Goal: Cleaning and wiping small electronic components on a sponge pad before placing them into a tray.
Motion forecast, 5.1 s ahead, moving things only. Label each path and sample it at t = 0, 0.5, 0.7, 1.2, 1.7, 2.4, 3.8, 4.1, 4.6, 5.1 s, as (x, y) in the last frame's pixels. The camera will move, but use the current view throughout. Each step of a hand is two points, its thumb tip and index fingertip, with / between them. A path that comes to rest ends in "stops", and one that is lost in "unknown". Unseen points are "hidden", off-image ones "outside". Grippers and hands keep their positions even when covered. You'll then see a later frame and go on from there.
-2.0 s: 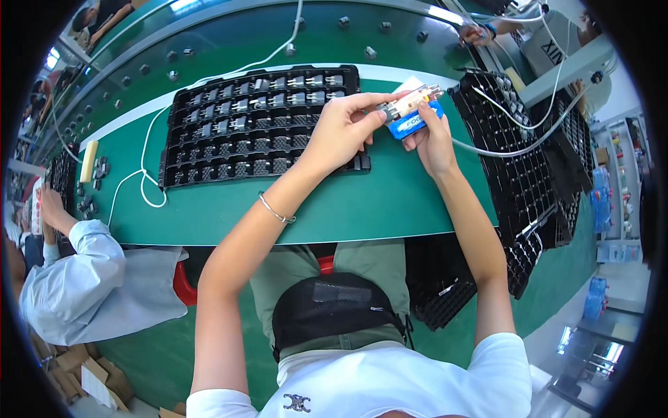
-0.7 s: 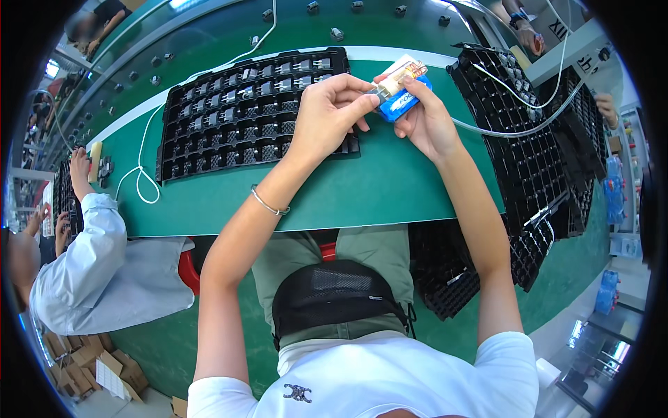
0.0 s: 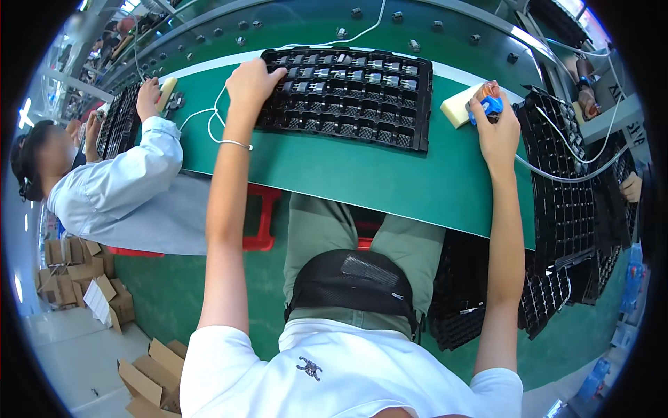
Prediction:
blue and cream battery tester: (487, 103) (487, 98) (488, 98) (493, 96) (490, 91) (492, 92) (491, 91) (492, 90) (516, 99) (499, 92)
small metal component: hidden hidden hidden hidden hidden hidden (474, 99) (475, 97) (498, 91) (478, 97)
small metal component: hidden (330, 43) (401, 53) (430, 83) stops
left hand: (287, 69)/(264, 75) (334, 47)/(319, 47) (405, 60)/(393, 49) (431, 85)/(426, 80) stops
right hand: (475, 101)/(490, 91) (472, 99)/(488, 97) (473, 99)/(488, 97) (476, 98)/(491, 96) (472, 97)/(488, 99) (473, 95)/(491, 101) (478, 100)/(490, 102) (479, 97)/(492, 101) (518, 97)/(512, 102) (486, 97)/(492, 97)

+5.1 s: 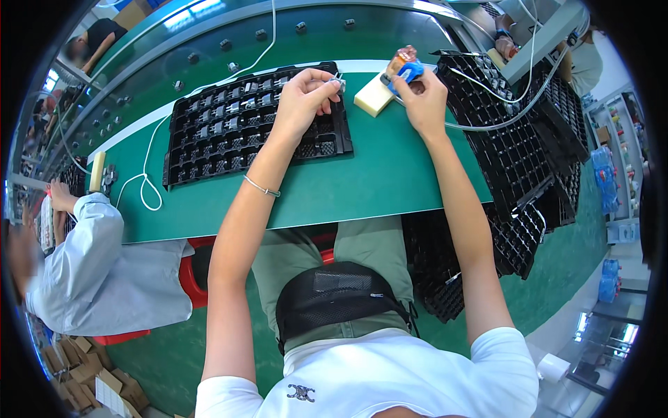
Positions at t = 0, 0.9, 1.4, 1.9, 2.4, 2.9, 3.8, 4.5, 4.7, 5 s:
blue and cream battery tester: (407, 67) (396, 64) (393, 66) (410, 52) (397, 68) (395, 70) (500, 54) (537, 108) (560, 117) (545, 110)
small metal component: (387, 79) hidden hidden (394, 63) hidden hidden hidden hidden hidden (506, 160)
right hand: (396, 76)/(402, 75) (384, 80)/(399, 79) (380, 82)/(397, 78) (398, 60)/(408, 63) (382, 86)/(403, 85) (384, 88)/(401, 89) (481, 61)/(497, 69) (524, 111)/(536, 122) (542, 106)/(550, 119) (532, 107)/(539, 118)

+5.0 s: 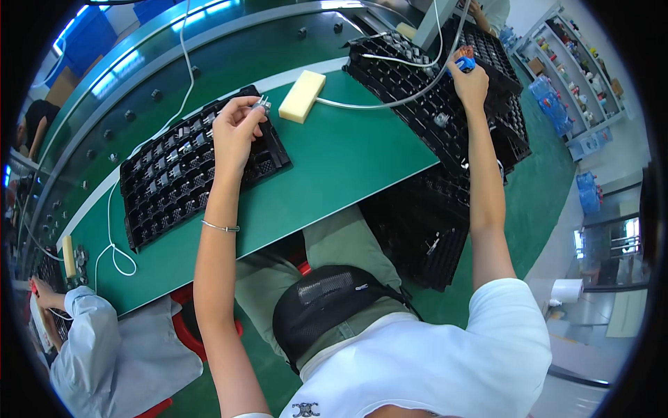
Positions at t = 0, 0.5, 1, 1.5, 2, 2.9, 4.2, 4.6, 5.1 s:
blue and cream battery tester: (463, 61) (370, 61) (294, 95) (337, 61) (307, 76) (307, 66) (300, 104) (335, 70) (310, 78)
small metal component: (262, 106) (272, 102) (277, 112) (321, 77) hidden hidden hidden hidden hidden
small metal component: hidden hidden hidden hidden hidden (246, 106) (283, 120) (318, 85) hidden
left hand: (262, 108)/(263, 101) (271, 109)/(266, 102) (280, 118)/(272, 115) (162, 169)/(145, 187) (153, 172)/(141, 186) (244, 106)/(248, 109) (285, 122)/(276, 122) (210, 136)/(192, 145) (164, 175)/(150, 193)
right hand: (450, 62)/(460, 70) (358, 56)/(352, 54) (287, 99)/(278, 100) (324, 60)/(331, 56) (297, 92)/(310, 79) (297, 81)/(306, 70) (296, 100)/(282, 106) (321, 78)/(326, 70) (302, 94)/(312, 82)

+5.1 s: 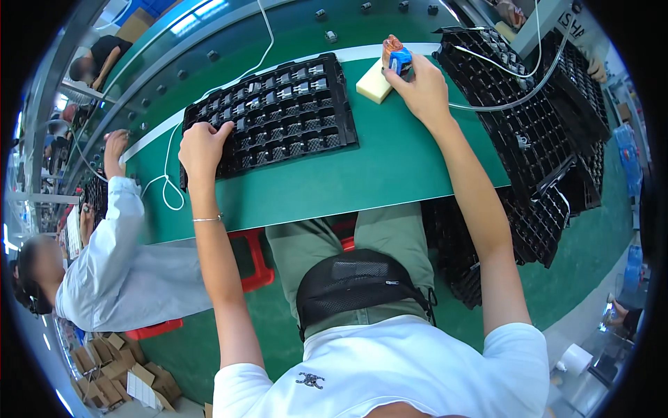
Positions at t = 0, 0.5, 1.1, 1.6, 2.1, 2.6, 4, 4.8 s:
blue and cream battery tester: (397, 56) (395, 55) (393, 26) (363, 10) (382, 61) (378, 73) (394, 54) (379, 11)
small metal component: hidden (227, 116) (305, 75) (311, 74) (344, 79) (353, 84) hidden (372, 31)
small metal component: hidden hidden hidden hidden hidden hidden (271, 56) (323, 73)
left hand: (230, 122)/(213, 137) (225, 110)/(216, 116) (293, 63)/(310, 64) (305, 63)/(321, 60) (348, 83)/(341, 73) (349, 91)/(333, 85) (280, 56)/(273, 60) (317, 72)/(325, 67)
right hand: (386, 71)/(399, 61) (386, 70)/(401, 63) (379, 42)/(389, 29) (356, 24)/(367, 15) (380, 45)/(359, 53) (372, 60)/(355, 65) (383, 63)/(395, 55) (365, 20)/(377, 9)

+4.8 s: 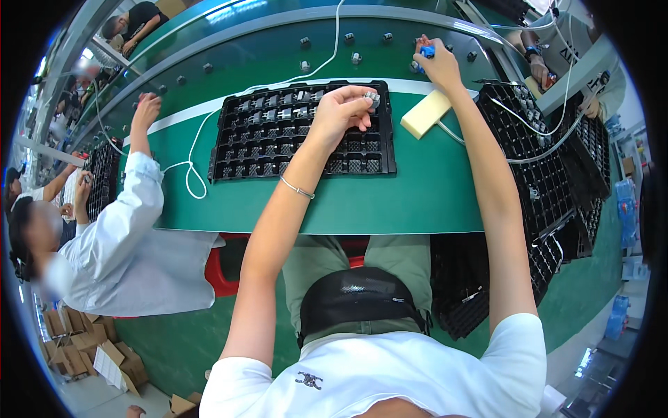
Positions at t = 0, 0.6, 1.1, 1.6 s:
blue and cream battery tester: (426, 49) (423, 117) (422, 114) (443, 100)
small metal component: (372, 100) (400, 122) (400, 117) hidden
left hand: (368, 99)/(374, 95) (397, 125)/(398, 120) (397, 119)/(387, 113) (251, 100)/(229, 109)
right hand: (413, 55)/(424, 47) (414, 113)/(410, 107) (415, 115)/(410, 113) (426, 107)/(441, 93)

